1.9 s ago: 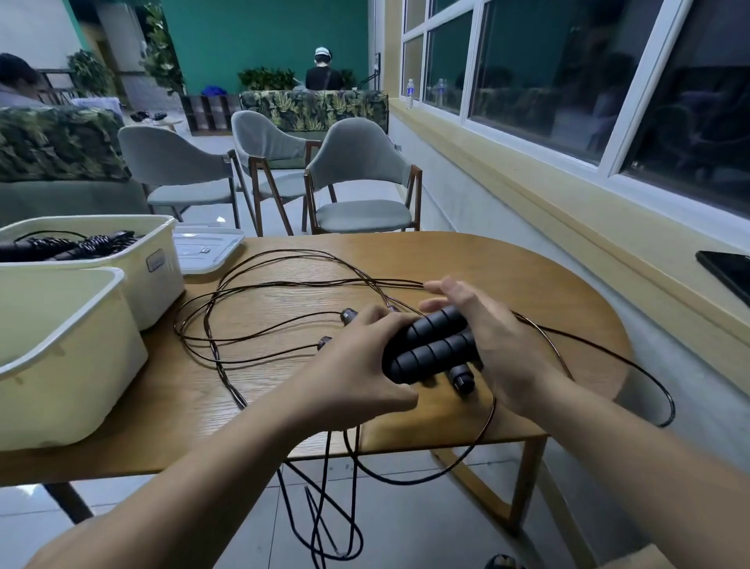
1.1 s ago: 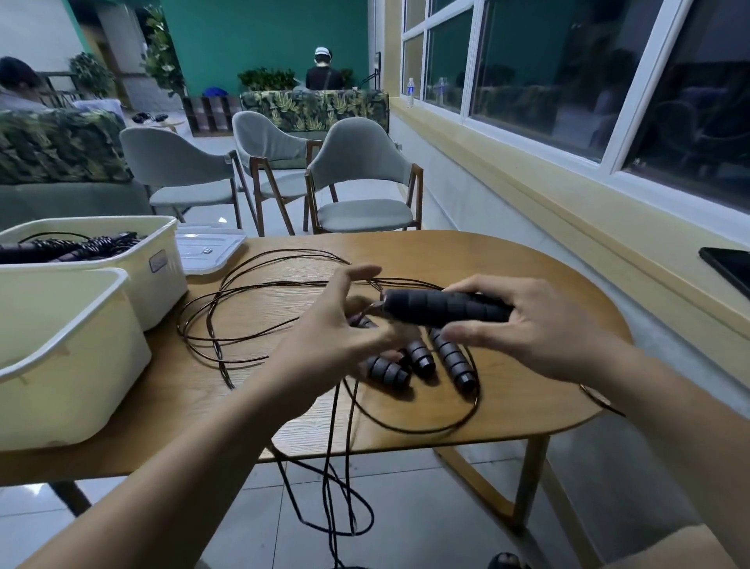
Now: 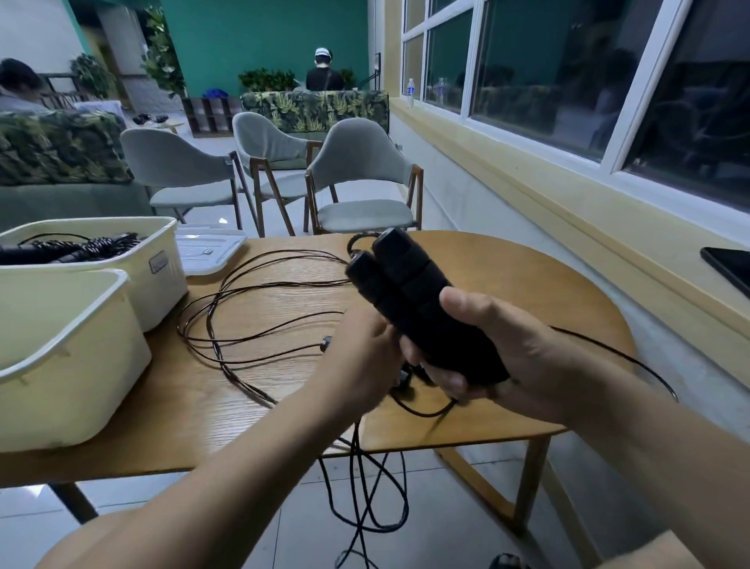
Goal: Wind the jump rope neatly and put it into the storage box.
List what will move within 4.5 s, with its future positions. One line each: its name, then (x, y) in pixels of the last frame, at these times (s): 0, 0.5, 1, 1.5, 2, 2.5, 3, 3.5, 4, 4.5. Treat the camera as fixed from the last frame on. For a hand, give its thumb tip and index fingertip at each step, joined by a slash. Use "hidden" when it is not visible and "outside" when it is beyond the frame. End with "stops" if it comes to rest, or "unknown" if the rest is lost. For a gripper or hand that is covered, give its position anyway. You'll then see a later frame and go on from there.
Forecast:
black jump rope with foam handles: (420, 303) (410, 311) (450, 270) (452, 335) (454, 344) (464, 258) (451, 301) (465, 370) (457, 289) (449, 263)
left hand: (413, 307)/(418, 337) (417, 339)/(436, 361) (435, 340)/(427, 366) (423, 330)/(414, 347) (425, 328)/(432, 370) (420, 318)/(431, 352) (421, 340)/(414, 360) (434, 360)/(399, 353) (412, 321)/(400, 350) (445, 335)/(432, 351)
right hand: (442, 297)/(394, 318) (429, 328)/(410, 323) (454, 273)/(444, 253) (453, 352)/(436, 320) (495, 369)/(451, 341) (471, 262)/(462, 238) (441, 327)/(443, 279) (482, 383)/(453, 353) (503, 305)/(431, 281) (465, 272)/(456, 242)

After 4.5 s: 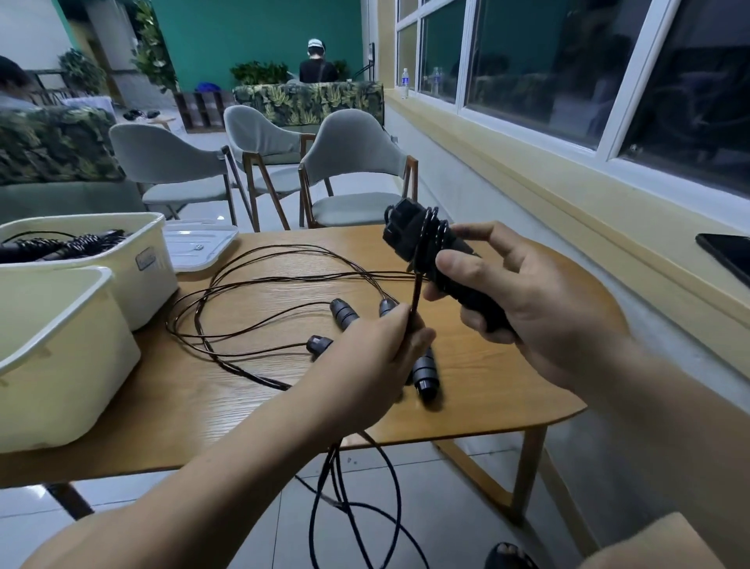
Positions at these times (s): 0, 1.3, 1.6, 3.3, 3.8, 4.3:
black jump rope with foam handles: (436, 252) hidden (448, 284) (427, 370) (436, 257) (426, 242)

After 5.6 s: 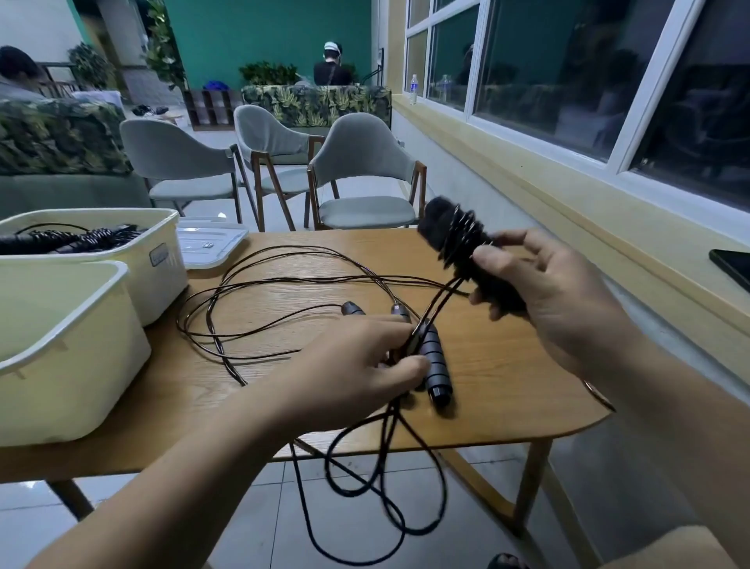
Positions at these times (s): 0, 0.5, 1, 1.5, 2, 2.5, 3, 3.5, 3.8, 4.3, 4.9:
black jump rope with foam handles: (466, 246) (495, 219) (476, 234) (483, 240) (499, 229) (511, 238) (510, 235) (485, 231) (458, 225) (465, 207) (419, 301)
left hand: (429, 359)/(415, 377) (435, 348)/(448, 324) (424, 332)/(435, 306) (421, 343)/(434, 340) (321, 304)/(333, 304) (263, 303)/(269, 307) (242, 261)/(264, 262) (330, 275)/(329, 258) (399, 281)/(398, 243) (433, 255)/(434, 265) (419, 289)/(403, 284)
right hand: (485, 259)/(483, 243) (513, 234)/(514, 207) (497, 252)/(493, 222) (489, 263)/(498, 225) (499, 250)/(516, 213) (510, 255)/(529, 221) (509, 256)/(528, 223) (489, 255)/(507, 217) (457, 253)/(475, 206) (466, 232)/(488, 182) (417, 317)/(408, 281)

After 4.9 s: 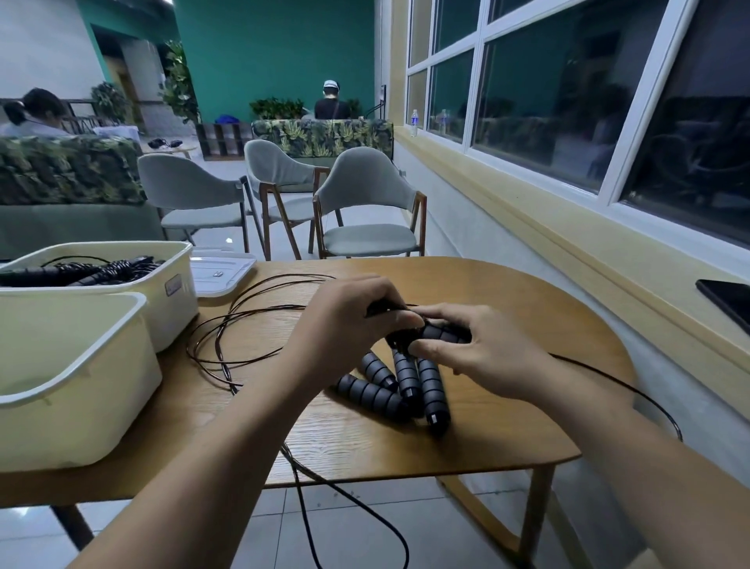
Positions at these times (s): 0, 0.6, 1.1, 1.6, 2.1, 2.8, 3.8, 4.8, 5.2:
black jump rope with foam handles: (416, 332) (427, 316) (450, 264) (417, 315) (394, 387) (418, 292) (396, 293) (133, 253) outside
left hand: (416, 321)/(401, 316) (389, 315)/(370, 341) (419, 333)/(416, 339) (425, 342)/(410, 339) (414, 343)/(391, 321) (406, 322)/(410, 348) (392, 283)/(417, 297) (142, 237)/(161, 249) (5, 259)/(13, 268)
right hand: (415, 347)/(406, 312) (455, 323)/(422, 324) (473, 273)/(472, 275) (424, 325)/(442, 320) (416, 359)/(427, 381) (462, 279)/(435, 300) (403, 323)/(419, 296) (149, 305)/(158, 258) (82, 315)/(93, 280)

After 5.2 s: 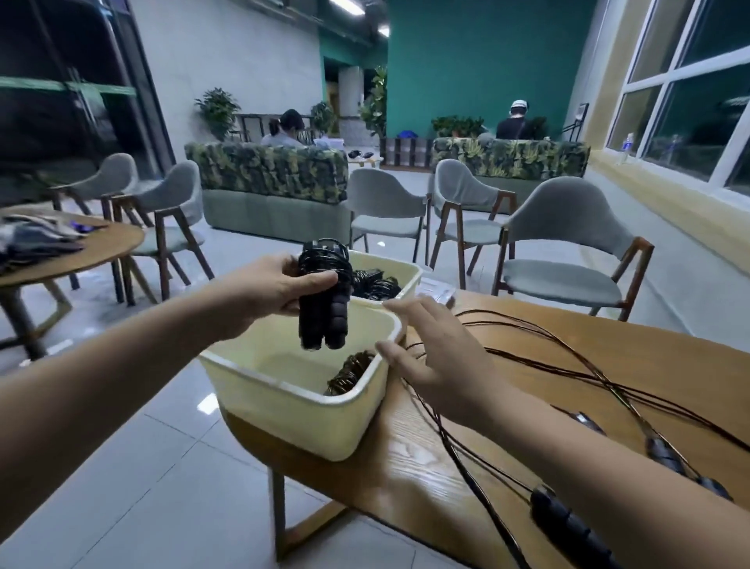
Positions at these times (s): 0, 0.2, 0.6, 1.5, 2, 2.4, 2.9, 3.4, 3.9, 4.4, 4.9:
black jump rope with foam handles: (325, 293) (297, 328) (302, 358) (319, 359) stops
black jump rope with foam handles: (572, 522) (572, 522) (572, 522) (572, 522) (572, 522) (572, 522) (572, 522) (572, 522) (572, 522) (590, 479) (624, 486)
black jump rope with foam handles: (686, 472) (686, 472) (686, 472) (686, 472) (686, 472) (686, 472) (722, 521) (747, 513) outside stops
left hand: (336, 275)/(332, 280) (311, 315)/(309, 318) (305, 368)/(304, 362) (338, 330)/(316, 321) (510, 349)/(497, 348) (637, 435)/(636, 436) (653, 477)/(645, 477) (648, 476)/(677, 479) (589, 482)/(600, 460) (585, 508)/(597, 475) (646, 520)/(659, 478)
right hand: (382, 340)/(386, 305) (366, 353)/(367, 323) (371, 354)/(364, 334) (377, 357)/(373, 330) (548, 407)/(538, 379) (716, 484)/(722, 464) (724, 497)/outside (677, 502)/(719, 488) (636, 494)/(638, 451) (643, 479)/(624, 443) (683, 507)/(665, 488)

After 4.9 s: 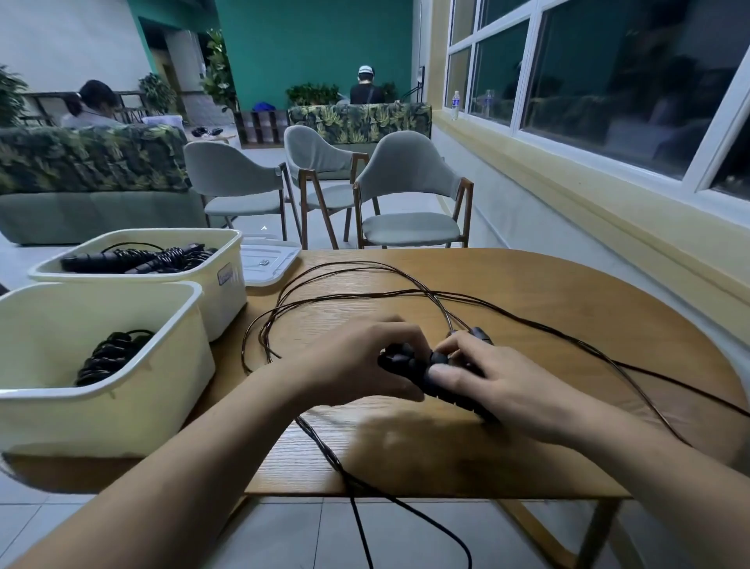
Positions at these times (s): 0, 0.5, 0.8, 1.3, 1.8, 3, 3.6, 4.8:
black jump rope with foam handles: (428, 375) (479, 326) (499, 321) (494, 292) (488, 310) (479, 378) (501, 356) (517, 275)
left hand: (419, 393)/(426, 357) (431, 303)/(412, 313) (414, 266)/(411, 295) (413, 252)/(427, 286) (460, 335)/(462, 351) (477, 350)/(452, 352) (448, 322)/(447, 346) (472, 325)/(458, 341)
right hand: (434, 371)/(432, 363) (488, 334)/(466, 327) (509, 321)/(480, 340) (518, 286)/(463, 293) (510, 301)/(459, 315) (478, 401)/(480, 382) (528, 364)/(476, 353) (514, 283)/(530, 246)

